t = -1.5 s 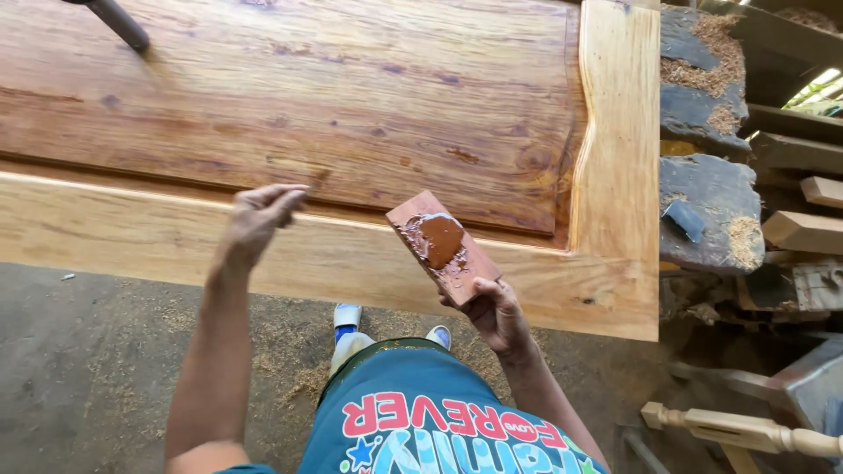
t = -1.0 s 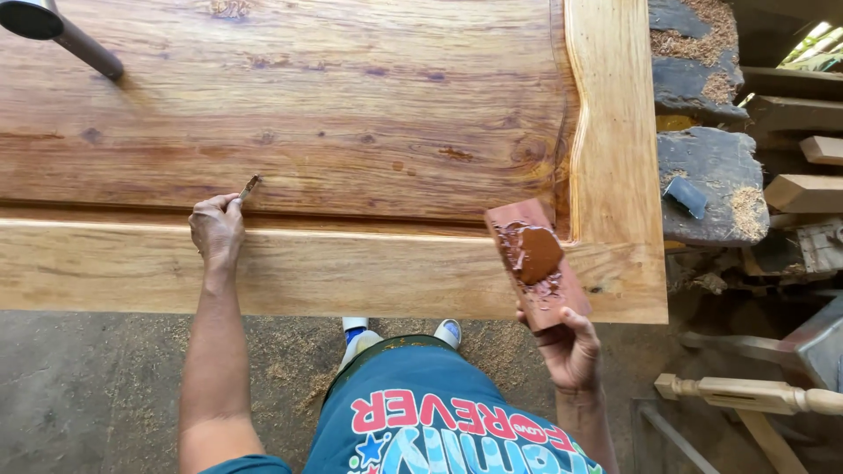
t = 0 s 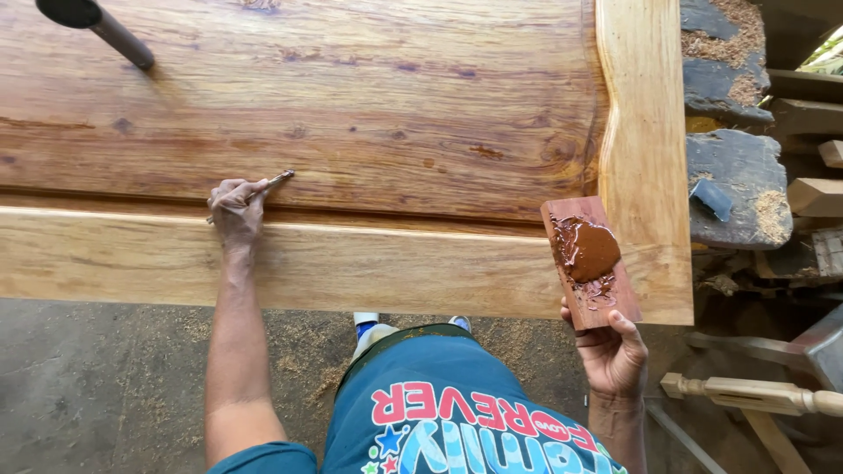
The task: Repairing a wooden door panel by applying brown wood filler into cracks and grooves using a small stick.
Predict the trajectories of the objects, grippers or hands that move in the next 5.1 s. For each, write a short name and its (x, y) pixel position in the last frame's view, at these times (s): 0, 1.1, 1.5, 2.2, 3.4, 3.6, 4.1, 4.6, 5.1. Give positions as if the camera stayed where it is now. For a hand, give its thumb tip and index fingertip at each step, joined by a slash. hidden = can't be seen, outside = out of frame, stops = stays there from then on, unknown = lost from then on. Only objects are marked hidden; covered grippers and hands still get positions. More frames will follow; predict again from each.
small thin applicator stick: (253, 194) (244, 177) (245, 168) (242, 167) (227, 181) (231, 184) (241, 167) (257, 171) (259, 173)
wooden block with brown filler: (590, 263) (559, 309) (568, 346) (474, 392) (452, 296) (471, 297) (482, 319) (457, 289) (456, 279)
left hand: (267, 185)/(264, 180) (259, 175)/(259, 172) (253, 166)/(259, 160) (259, 168)/(260, 166) (243, 180)/(246, 174) (248, 182)/(249, 177) (264, 169)/(266, 165) (277, 170)/(277, 167) (282, 170)/(281, 170)
right hand: (611, 317)/(600, 277) (556, 373)/(561, 334) (563, 419)/(574, 371) (440, 466)/(481, 412) (439, 374)/(469, 304) (461, 375)/(487, 307) (462, 397)/(492, 335) (435, 362)/(470, 292) (435, 345)/(470, 282)

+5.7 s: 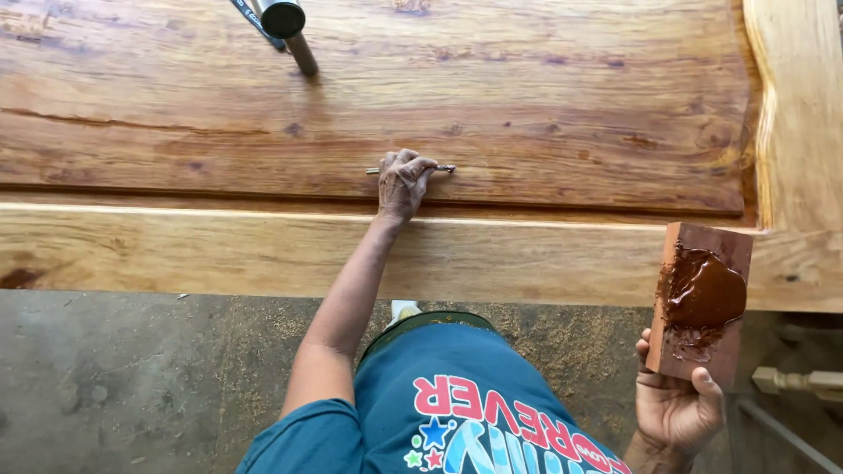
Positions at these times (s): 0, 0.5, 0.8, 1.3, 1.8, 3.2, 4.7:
wooden block with brown filler: (701, 303) (703, 311) (696, 298) (690, 270) (697, 271) (686, 286) (681, 283)
right hand: (697, 377)/(704, 320) (697, 384)/(710, 327) (695, 373)/(702, 314) (690, 335)/(690, 275) (701, 342)/(706, 282) (686, 359)/(695, 301) (681, 353)/(688, 296)

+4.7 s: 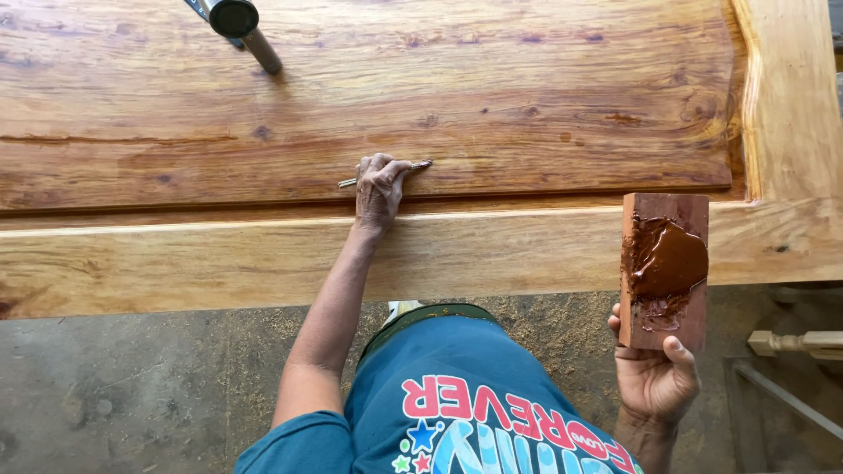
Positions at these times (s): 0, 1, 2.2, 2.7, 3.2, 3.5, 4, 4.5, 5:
wooden block with brown filler: (664, 271) (665, 272) (659, 269) (656, 270) (655, 273) (655, 275) (652, 273) stops
right hand: (665, 345)/(672, 284) (664, 344)/(675, 284) (658, 342)/(667, 284) (656, 342)/(663, 284) (655, 345)/(662, 288) (655, 347)/(664, 290) (653, 345)/(662, 288) (650, 343)/(658, 285) (648, 344)/(655, 286)

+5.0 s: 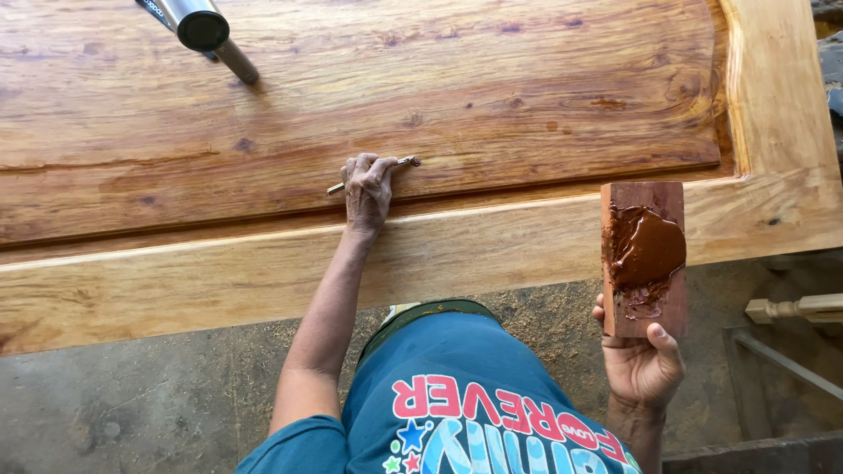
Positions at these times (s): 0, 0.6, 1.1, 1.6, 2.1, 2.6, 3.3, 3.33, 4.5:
wooden block with brown filler: (643, 259) (644, 261) (631, 262) (623, 276) (605, 274) (591, 278) stops
right hand: (649, 332)/(652, 273) (649, 335)/(656, 274) (636, 337)/(641, 280) (622, 351)/(635, 294) (602, 349)/(616, 293) (595, 340)/(613, 306) stops

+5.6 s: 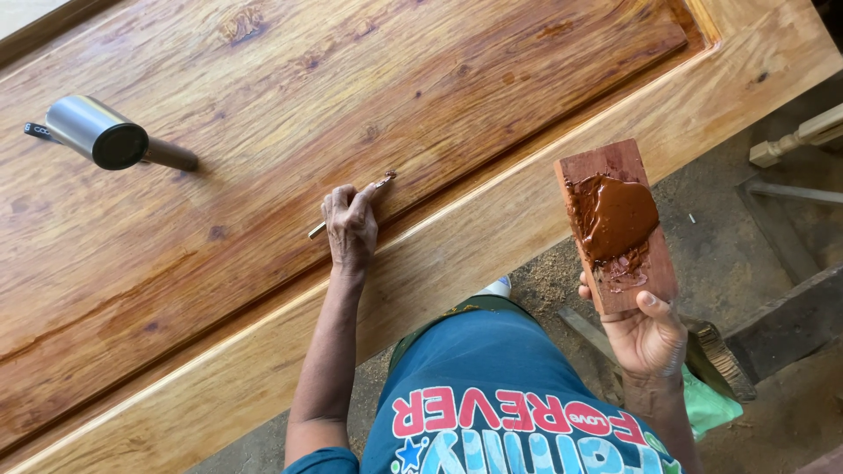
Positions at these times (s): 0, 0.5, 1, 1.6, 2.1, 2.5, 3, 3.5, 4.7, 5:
small thin applicator stick: (350, 205) (355, 206) (359, 207) (360, 218) (388, 223) (397, 221) (396, 220) (403, 220) (406, 229) (386, 225)
wooden block with brown filler: (615, 228) (616, 229) (616, 228) (602, 187) (584, 92) (583, 59) (583, 53) (582, 53) (582, 57) (581, 62)
left hand: (366, 194)/(376, 188) (371, 195)/(383, 189) (375, 195)/(386, 187) (368, 202)/(373, 192) (385, 203)/(384, 192) (392, 200)/(388, 189) (391, 196)/(392, 188) (398, 195)/(398, 186) (403, 207)/(400, 196) (385, 206)/(381, 195)
right hand: (640, 285)/(646, 248) (640, 289)/(647, 254) (641, 286)/(647, 247) (636, 243)/(634, 201) (641, 132)/(614, 92) (648, 90)/(610, 58) (648, 81)/(609, 51) (647, 80)/(608, 51) (647, 84)/(609, 54) (645, 88)/(609, 60)

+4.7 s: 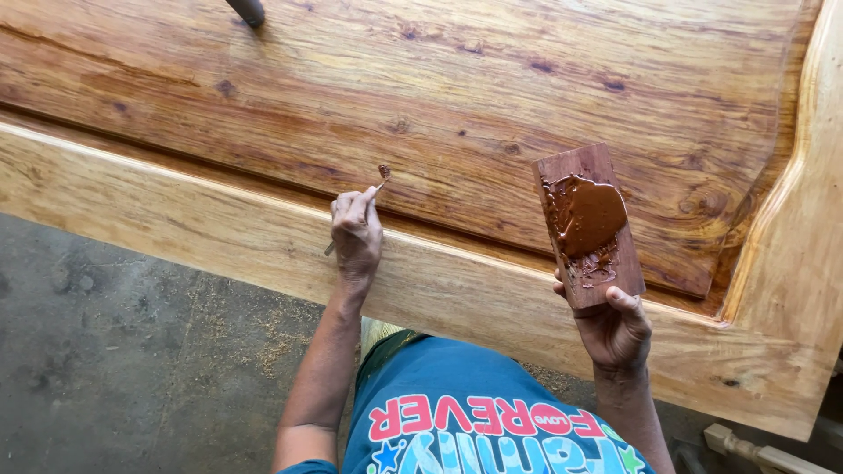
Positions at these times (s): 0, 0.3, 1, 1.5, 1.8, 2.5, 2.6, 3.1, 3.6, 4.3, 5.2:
small thin applicator stick: (356, 217) (344, 200) (338, 152) (333, 140) (336, 142) (321, 62) (326, 38) (338, 121) (340, 121) (339, 146) outside
wooden block with brown filler: (589, 226) (582, 229) (576, 240) (516, 263) (476, 285) (466, 260) (468, 250) (451, 188) (416, 186) (413, 201) (469, 242)
left hand: (371, 199)/(375, 190) (358, 185)/(362, 175) (362, 154)/(368, 156) (350, 152)/(359, 156) (352, 153)/(364, 159) (318, 64)/(327, 49) (322, 40)/(330, 23) (367, 130)/(374, 129) (373, 131)/(368, 127) (365, 163)/(362, 158) outside
right hand: (610, 294)/(611, 245) (604, 296)/(604, 249) (590, 308)/(597, 255) (504, 336)/(533, 293) (459, 352)/(491, 314) (440, 324)/(474, 279) (446, 310)/(477, 268) (443, 247)/(464, 220) (426, 231)/(433, 215) (432, 240)/(432, 228) (474, 295)/(488, 249)

